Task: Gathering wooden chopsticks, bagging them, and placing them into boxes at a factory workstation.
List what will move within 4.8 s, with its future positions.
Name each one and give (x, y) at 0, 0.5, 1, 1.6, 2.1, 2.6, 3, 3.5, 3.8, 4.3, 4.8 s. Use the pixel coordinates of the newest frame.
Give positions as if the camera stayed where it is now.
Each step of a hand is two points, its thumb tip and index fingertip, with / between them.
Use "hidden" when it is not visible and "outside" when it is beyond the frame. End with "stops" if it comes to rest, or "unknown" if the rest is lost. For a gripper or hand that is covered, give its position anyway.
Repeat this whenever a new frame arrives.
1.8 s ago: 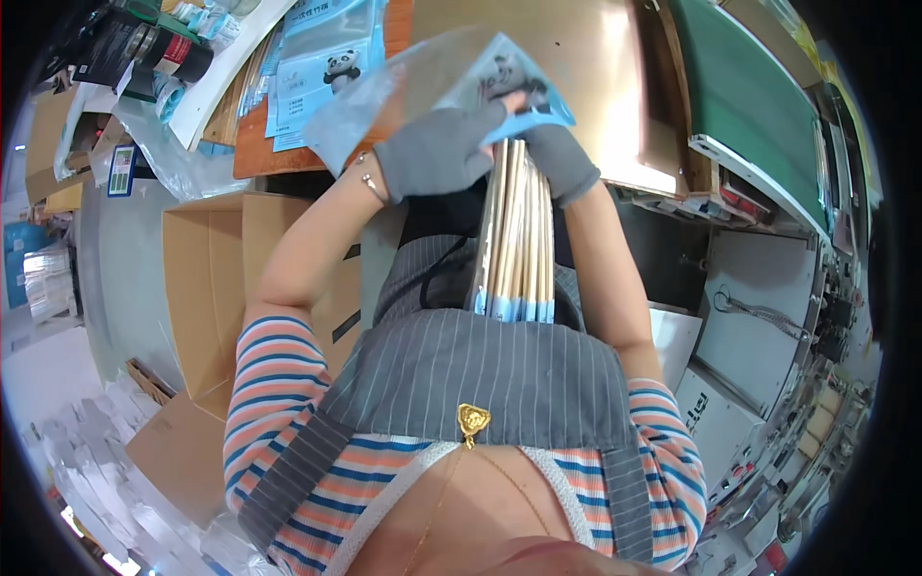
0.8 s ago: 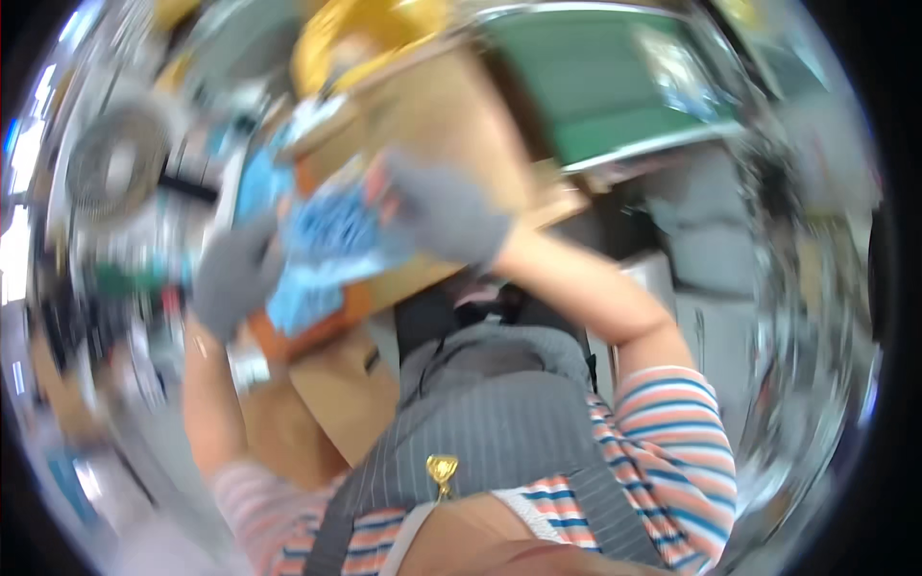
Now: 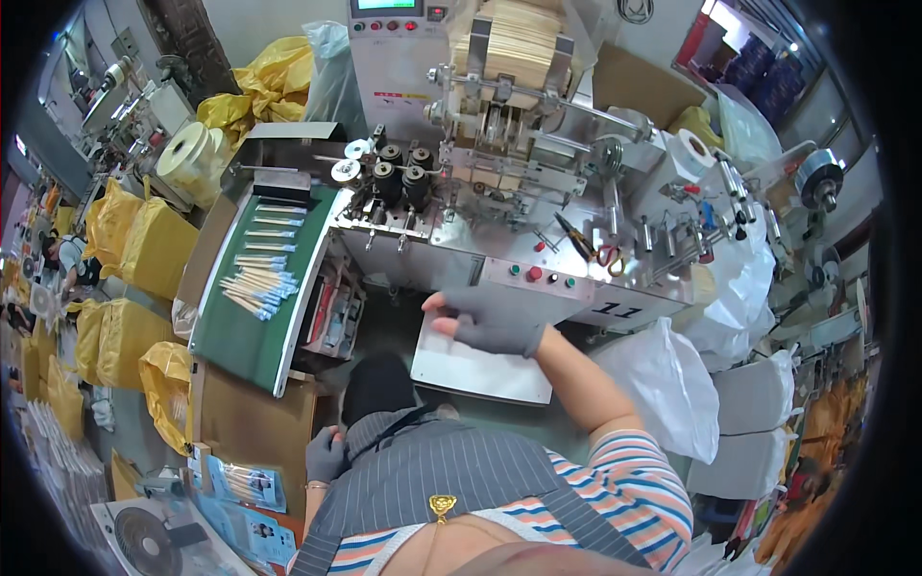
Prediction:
bare wooden chopstick pair: hidden hidden hidden (493, 24) (391, 24) outside outside (394, 29) (417, 31) (414, 39) (418, 32)
large pile of bare wooden chopsticks: (511, 43) (511, 43) (511, 43) (511, 43) (511, 43) (511, 43) (511, 43) (515, 50) (505, 58) (509, 21) (509, 21)
left hand: (339, 435)/(338, 428) (363, 255)/(367, 249) (350, 203)/(350, 202) (447, 20)/(449, 30) (396, 17)/(405, 25) outside/(425, 7) outside (401, 26)/(409, 35) (427, 32)/(432, 42) stops
right hand: (443, 324)/(437, 306) (574, 25)/(572, 26) (547, 79)/(548, 80) (540, 27)/(540, 34) (506, 53)/(492, 40) (543, 51)/(546, 53) (535, 3)/(537, 8) (502, 105)/(467, 47) (506, 60)/(501, 22) (513, 25)/outside (483, 24)/(502, 24)

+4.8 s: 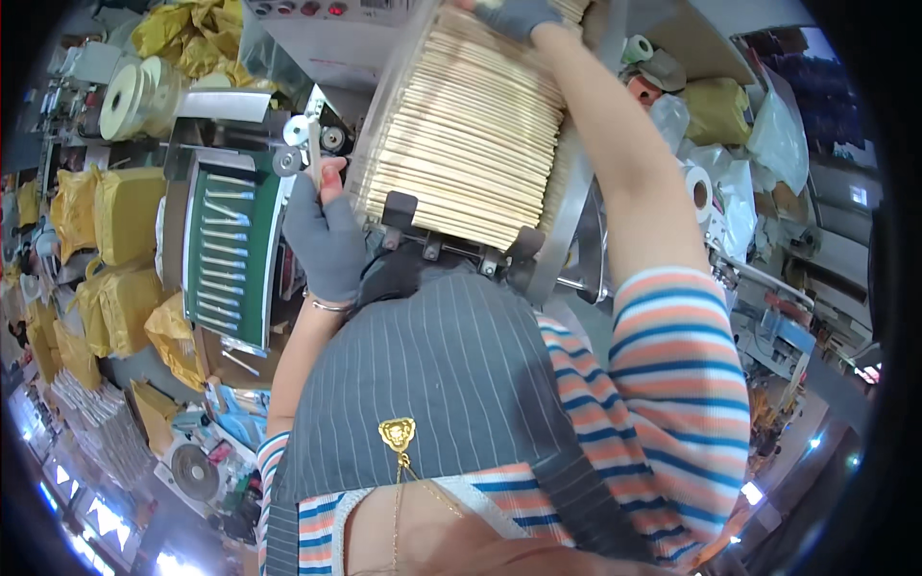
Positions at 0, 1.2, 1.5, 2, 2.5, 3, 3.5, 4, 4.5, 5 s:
bare wooden chopstick pair: (316, 158) (308, 197) (261, 163) (248, 245) (253, 250) (249, 201) (303, 236) (312, 209) (318, 196) (315, 204)
bare wooden chopstick pair: hidden hidden (252, 162) (229, 248) (237, 251) (234, 229) (311, 261) hidden hidden hidden
bare wooden chopstick pair: hidden hidden hidden hidden (475, 90) (264, 240) (313, 272) hidden hidden hidden
large pile of bare wooden chopsticks: (473, 127) (473, 127) (473, 127) (473, 127) (473, 127) (473, 127) (473, 127) (480, 116) (484, 104) (479, 110)
left hand: (328, 174)/(336, 168) (320, 196)/(326, 190) (287, 158)/(302, 145) (237, 191)/(278, 170) (250, 197)/(288, 181) (267, 180)/(317, 146) (334, 201)/(333, 200) (339, 181)/(339, 179) stops
right hand: (460, 9)/outside outside outside (541, 95)/(540, 92) (527, 101)/(532, 99) (446, 207)/(419, 183) outside (449, 151)/(469, 46) (463, 108)/(448, 44) (597, 24)/(593, 20)

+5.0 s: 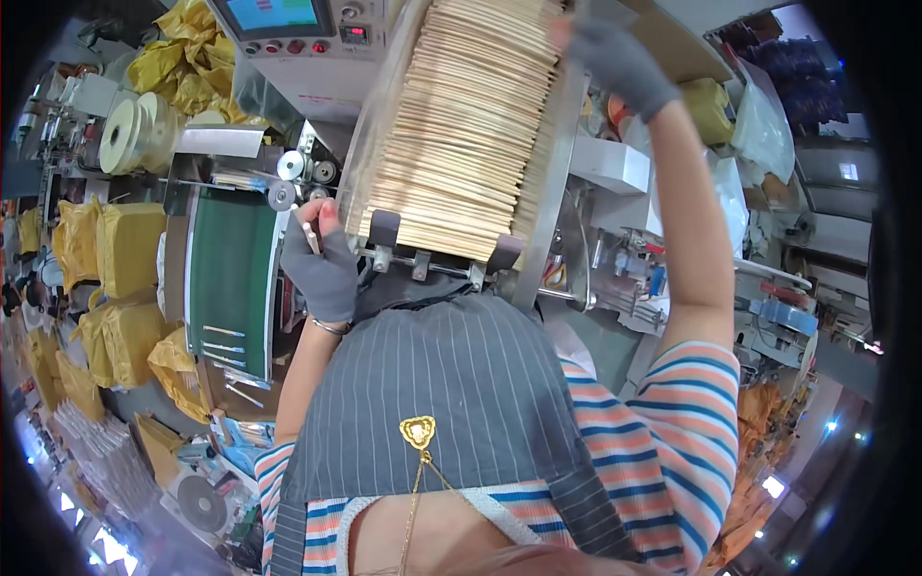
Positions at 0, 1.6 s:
bare wooden chopstick pair: (308, 232) (326, 224)
right hand: (560, 41)/(557, 37) (503, 120)/(502, 114)

